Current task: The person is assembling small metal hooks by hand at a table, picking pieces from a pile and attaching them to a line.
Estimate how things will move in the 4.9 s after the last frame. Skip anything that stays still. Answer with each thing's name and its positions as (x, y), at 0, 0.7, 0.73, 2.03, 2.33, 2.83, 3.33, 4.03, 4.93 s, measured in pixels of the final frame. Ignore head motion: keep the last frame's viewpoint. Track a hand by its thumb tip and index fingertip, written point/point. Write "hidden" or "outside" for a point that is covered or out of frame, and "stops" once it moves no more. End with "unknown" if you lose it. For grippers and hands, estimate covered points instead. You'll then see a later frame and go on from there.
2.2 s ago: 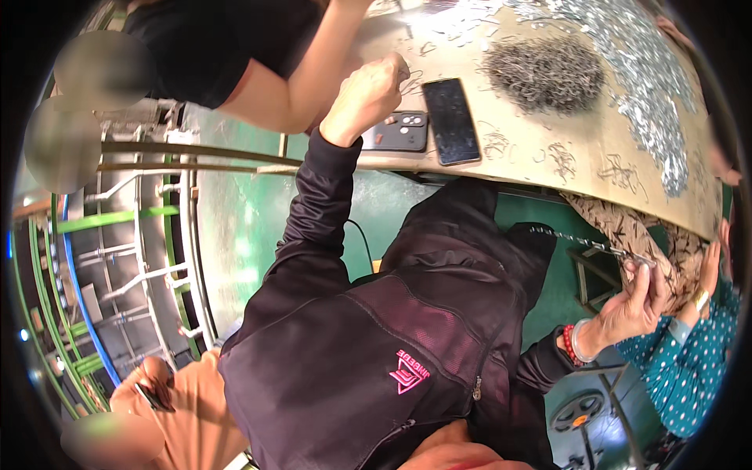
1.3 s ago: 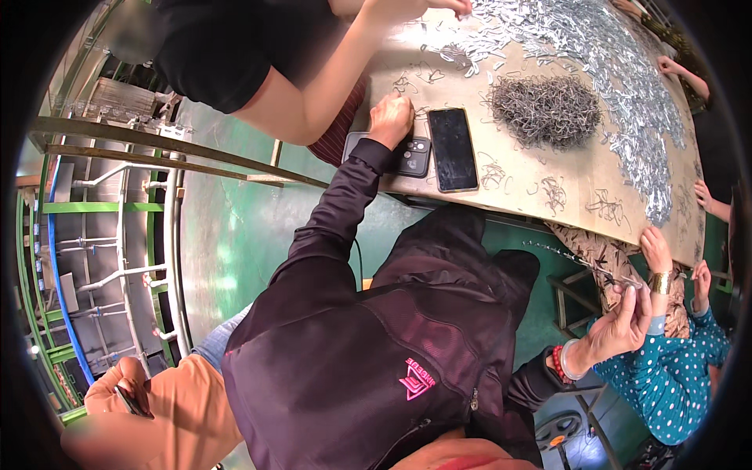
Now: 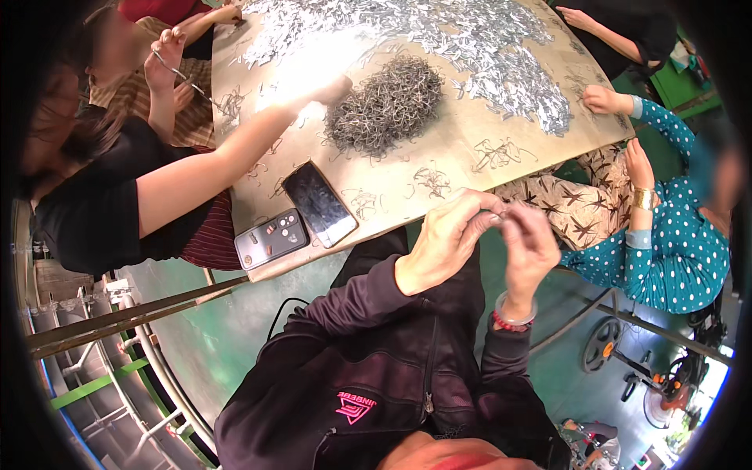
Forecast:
chain of metal hooks and plates: (498, 216) (422, 225) (418, 227) (457, 218) (471, 222) (512, 197) (504, 196) (501, 200) (483, 212)
left hand: (493, 217)/(494, 210) (498, 221)/(498, 212) (500, 223)/(501, 213) (358, 148)/(356, 144) (338, 125)/(336, 118) (514, 199)/(517, 194) (498, 196)/(498, 188) (497, 205)/(495, 195) (394, 151)/(400, 147)
right hand: (514, 213)/(516, 201) (517, 125)/(516, 117) (516, 125)/(517, 116) (509, 204)/(519, 186) (518, 203)/(530, 183) (520, 205)/(527, 188) (530, 144)/(530, 134) (499, 145)/(500, 128) (518, 208)/(528, 193)

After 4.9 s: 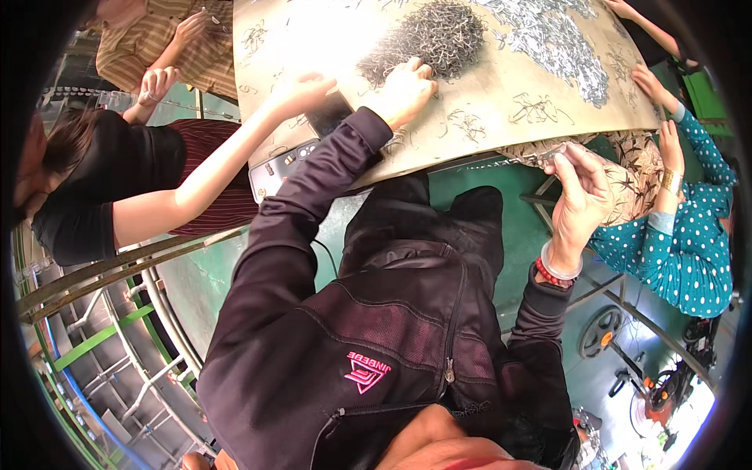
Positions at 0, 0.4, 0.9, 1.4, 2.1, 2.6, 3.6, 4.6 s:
chain of metal hooks and plates: (523, 157) (517, 165) (516, 187) (517, 186) (503, 172) (506, 181) (540, 183) (552, 137)
left hand: (428, 90)/(434, 86) (427, 71)/(429, 66) (464, 75)/(457, 71) (351, 92)/(352, 87) (262, 147)/(262, 144) (337, 103)/(331, 100) (587, 157)/(590, 149) (555, 129)/(558, 122)
right hand: (559, 160)/(571, 146) (566, 163)/(579, 148) (567, 189)/(582, 174) (563, 194)/(577, 180) (576, 178)/(586, 165) (563, 183)/(575, 168) (581, 168)/(592, 149) (544, 70)/(546, 63)

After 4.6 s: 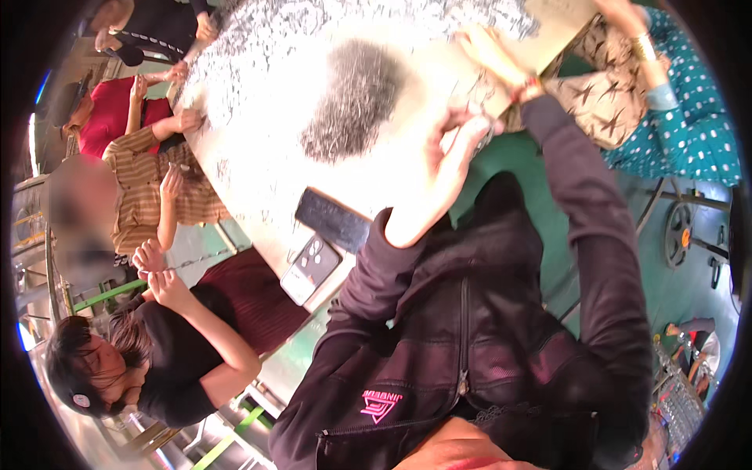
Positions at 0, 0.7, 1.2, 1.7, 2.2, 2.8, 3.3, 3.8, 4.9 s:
chain of metal hooks and plates: (484, 136) (479, 171) (503, 122) (485, 131) (448, 171) (479, 163) (506, 188) (606, 307) hidden
left hand: (481, 125)/(480, 115) (490, 121)/(490, 107) (493, 139)/(489, 130) (474, 146)/(469, 139) (374, 148)/(376, 139) (446, 123)/(454, 116) (501, 92)/(501, 90) (719, 169)/(701, 110) (503, 146)/(507, 144)
right hand: (462, 42)/(461, 32) (466, 51)/(459, 38) (520, 120)/(514, 79) (500, 123)/(494, 99) (480, 118)/(469, 100) (499, 125)/(490, 100) (550, 123)/(540, 97) (680, 232)/(693, 188) unknown

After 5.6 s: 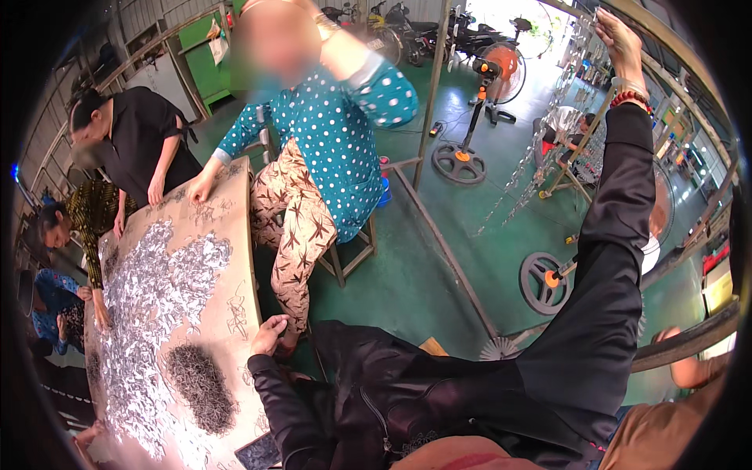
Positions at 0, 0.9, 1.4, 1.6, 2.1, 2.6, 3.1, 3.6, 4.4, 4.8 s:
chain of metal hooks and plates: (550, 132) (496, 112) hidden hidden hidden hidden (431, 74) (376, 145) (256, 339) (256, 337)
left hand: (285, 321)/(289, 317) (291, 326)/(294, 322) (291, 330)/(293, 327) (292, 329)/(294, 327) (293, 331)/(294, 326) (294, 325)/(296, 321) (296, 327)/(298, 324) (243, 255)/(240, 249) (259, 346)/(253, 341) (258, 345)/(255, 343)
right hand: (605, 16)/(604, 12) outside outside outside outside outside outside unknown

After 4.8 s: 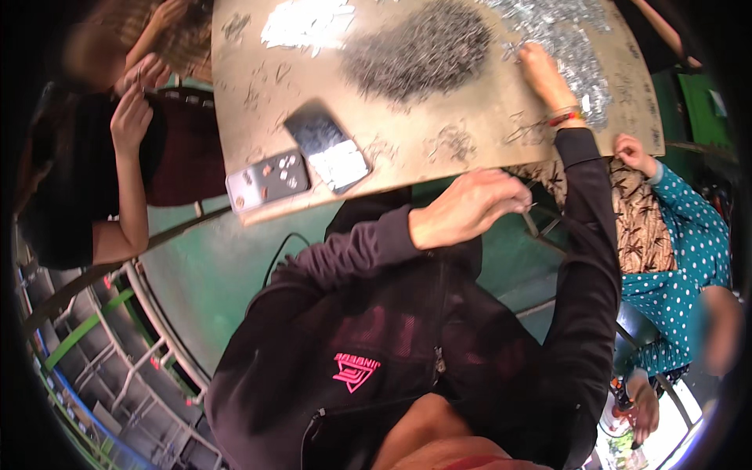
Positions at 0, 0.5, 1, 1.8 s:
chain of metal hooks and plates: (529, 208) (506, 199) (507, 193) (480, 195)
left hand: (518, 207)/(519, 200) (498, 204)/(504, 200) (497, 202)/(498, 192) (398, 107)/(398, 100)
right hand: (522, 59)/(520, 56) (516, 128)/(512, 126) (523, 192)/(526, 174) (525, 197)/(535, 183)

